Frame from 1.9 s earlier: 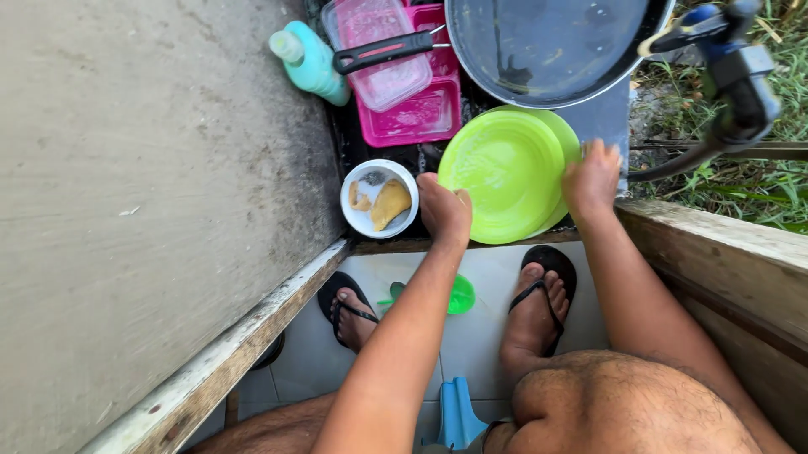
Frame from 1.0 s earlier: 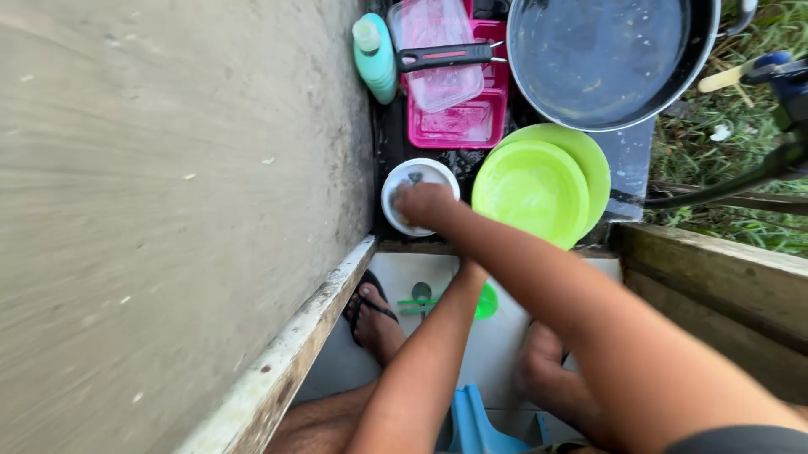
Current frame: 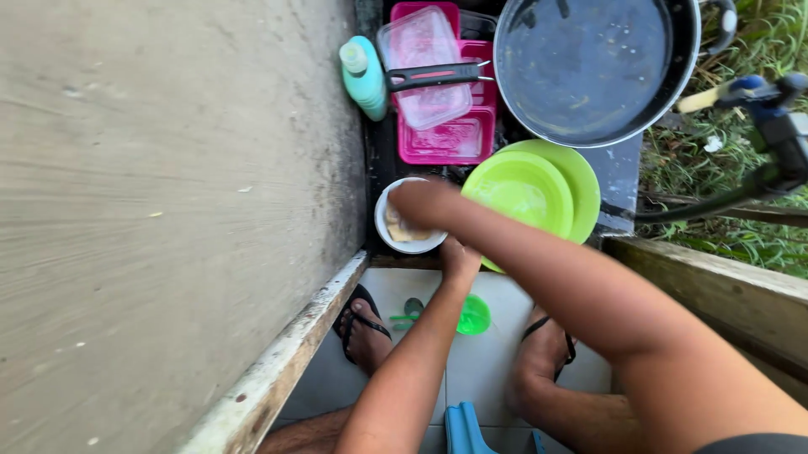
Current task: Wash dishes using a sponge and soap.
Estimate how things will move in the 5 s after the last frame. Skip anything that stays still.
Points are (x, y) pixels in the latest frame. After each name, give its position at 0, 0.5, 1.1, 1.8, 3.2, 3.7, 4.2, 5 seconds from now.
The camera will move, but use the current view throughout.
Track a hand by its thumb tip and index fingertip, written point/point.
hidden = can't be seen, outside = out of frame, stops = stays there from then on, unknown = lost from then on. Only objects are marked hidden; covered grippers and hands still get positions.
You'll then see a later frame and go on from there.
lime green plastic bowl: (516, 204) (532, 216) (532, 216) (532, 216) (532, 216) (532, 216) (532, 216) (525, 194)
green dish soap bottle: (365, 78) (355, 93) (368, 108) (347, 103) (649, 400) (676, 444) (637, 249) (720, 279)
left hand: (481, 241)/(471, 231) (478, 242)/(463, 229) (397, 136)/(347, 120) (366, 119)/(345, 102) (689, 412)/(681, 344) outside/(734, 379) (616, 226)/(574, 188) (485, 230)/(460, 221)
right hand: (408, 214)/(409, 211) (339, 79)/(340, 49) (369, 102)/(358, 71) (343, 122)/(339, 95) outside outside (652, 358)/(707, 250) (701, 314)/(703, 281)

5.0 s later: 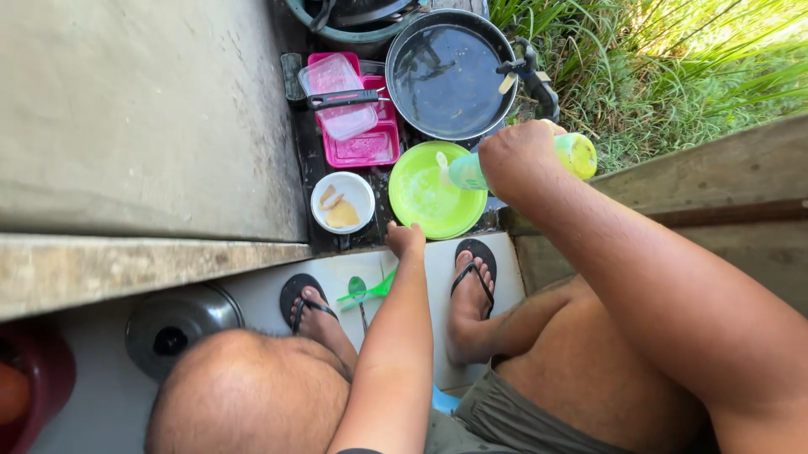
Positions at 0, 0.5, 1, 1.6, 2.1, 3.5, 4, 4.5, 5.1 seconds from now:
lime green plastic bowl: (437, 190) (439, 197) (435, 197) (417, 190) (400, 162) (392, 173) (389, 176) (390, 180) (421, 187)
green dish soap bottle: (520, 164) (525, 158) (529, 150) (532, 142) (542, 141) (542, 149) (541, 150) (542, 149) (528, 151)
left hand: (414, 224)/(394, 222) (417, 222)/(395, 224) (414, 221)/(393, 224) (415, 204)/(401, 203) (404, 188)/(391, 184) (402, 188)/(389, 183) (401, 188)/(389, 183) (401, 187)/(388, 184) (406, 189)/(399, 183)
right hand: (510, 180)/(507, 163) (509, 167)/(511, 151) (515, 159)/(516, 144) (514, 168)/(517, 144) (525, 174)/(528, 142) (527, 172)/(527, 154) stops

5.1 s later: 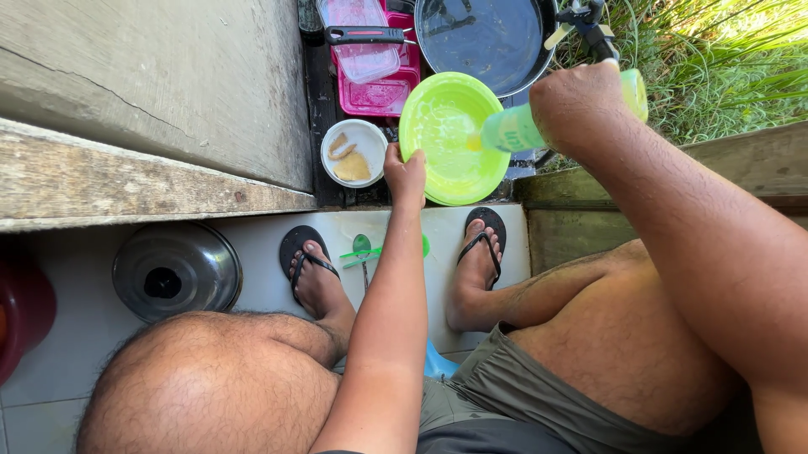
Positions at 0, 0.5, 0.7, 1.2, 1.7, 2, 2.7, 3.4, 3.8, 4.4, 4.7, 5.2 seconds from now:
lime green plastic bowl: (453, 136) (455, 132) (454, 124) (453, 133) (451, 169) stops
green dish soap bottle: (562, 116) (549, 117) (539, 134) (534, 110) (525, 103) (527, 105) (515, 151) (541, 71) (494, 79) (463, 68) (372, 84) (300, 66)
left hand: (419, 150)/(412, 143) (421, 153)/(415, 145) (422, 150)/(415, 141) (427, 158)/(414, 147) (430, 188)/(416, 181) (445, 147)/(421, 138) (475, 62)/(467, 45) (513, 138)/(509, 112) (440, 104)/(435, 91) (401, 102)/(398, 84) (389, 121)/(361, 94) (328, 98)/(286, 86)
right hand: (557, 135)/(557, 116) (558, 126)/(560, 111) (546, 156)/(554, 128) (535, 137)/(534, 108) (528, 130)/(532, 89) (535, 132)/(534, 90) (487, 135)/(490, 116) (541, 37)/outside (556, 15)/(566, 8) outside/(529, 1) (375, 53)/(363, 41) (294, 47)/(281, 33)

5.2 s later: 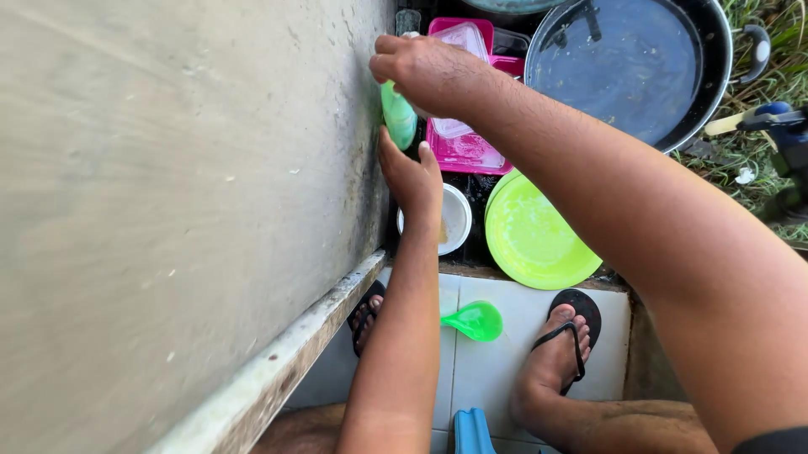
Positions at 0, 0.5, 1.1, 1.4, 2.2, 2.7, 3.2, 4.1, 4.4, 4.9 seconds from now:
lime green plastic bowl: (540, 235) (540, 235) (540, 235) (540, 235) (543, 213) (532, 211) (522, 218) (527, 248) (530, 232) (552, 216)
green dish soap bottle: (398, 111) (400, 100) (401, 88) stops
worn yellow sponge with scourer: (443, 232) (443, 232) (420, 220) (412, 216) (418, 217) (422, 218) (429, 222) (435, 223) (530, 213) (548, 232)
left hand: (423, 144)/(377, 125) (426, 138)/(387, 115) (419, 255)/(411, 238) (459, 253)/(461, 243) (511, 238)/(495, 227) (513, 239)/(497, 234) (530, 244)/(514, 239) (513, 251)/(507, 242) (508, 245)/(500, 231) (506, 229)/(510, 212)
right hand: (396, 93)/(383, 78) (405, 93)/(382, 58) (425, 219)/(422, 212) (427, 216)/(423, 211) (428, 218)/(430, 211) (438, 216)/(435, 207) (440, 235)/(428, 209) (455, 228)/(449, 209) (541, 212)/(523, 189) (518, 235)/(534, 196)

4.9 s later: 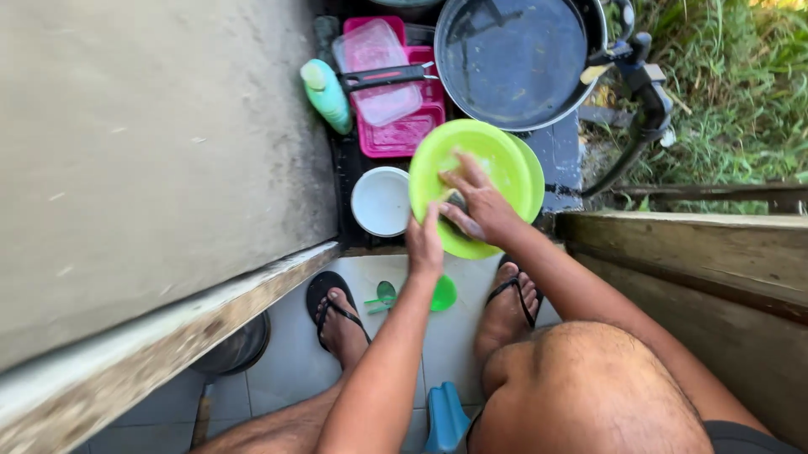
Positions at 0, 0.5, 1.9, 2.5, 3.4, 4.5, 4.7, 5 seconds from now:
lime green plastic bowl: (471, 187) (465, 177) (488, 192) (484, 200) (489, 211) (490, 208) (469, 175) (474, 173)
worn yellow sponge with scourer: (456, 197) (458, 200) (470, 145) (433, 177) (467, 164) (453, 173) (441, 166) (470, 170)
left hand: (433, 207)/(436, 191) (413, 195)/(416, 187) (442, 211)/(436, 200) (436, 216)/(439, 199) (444, 224)/(442, 203) (447, 224)/(449, 206) (431, 199)/(424, 182) (428, 196)/(427, 188)
right hand: (442, 209)/(448, 171) (462, 206)/(452, 184) (465, 142)/(475, 121) (438, 177)/(435, 157) (486, 141)/(473, 155) (447, 162)/(452, 156) (429, 183)/(427, 156) (467, 183)/(457, 149)

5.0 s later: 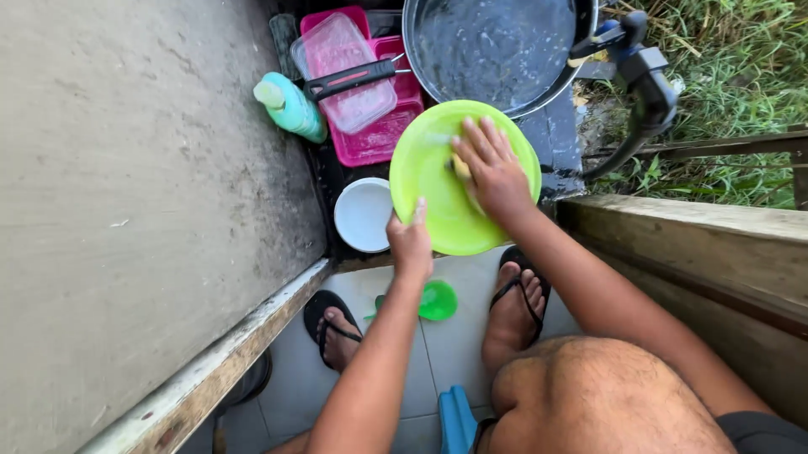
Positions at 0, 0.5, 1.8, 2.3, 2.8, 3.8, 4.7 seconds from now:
lime green plastic bowl: (465, 178) (453, 164) (454, 165) (487, 208) (469, 180) (478, 196) (429, 160)
worn yellow sponge with scourer: (462, 169) (432, 147) (415, 169) (425, 151) (435, 146) (420, 169) (394, 179)
left hand: (420, 201)/(419, 191) (408, 191)/(409, 182) (408, 184)/(412, 179) (439, 213)/(434, 201) (437, 213)/(426, 189) (443, 214)/(434, 191) (392, 196)/(387, 175)
right hand: (460, 182)/(446, 148) (451, 174)/(435, 145) (431, 170)/(421, 132) (446, 128)/(453, 132) (413, 145)/(420, 116) (421, 172)/(420, 159) (403, 216)/(402, 176)

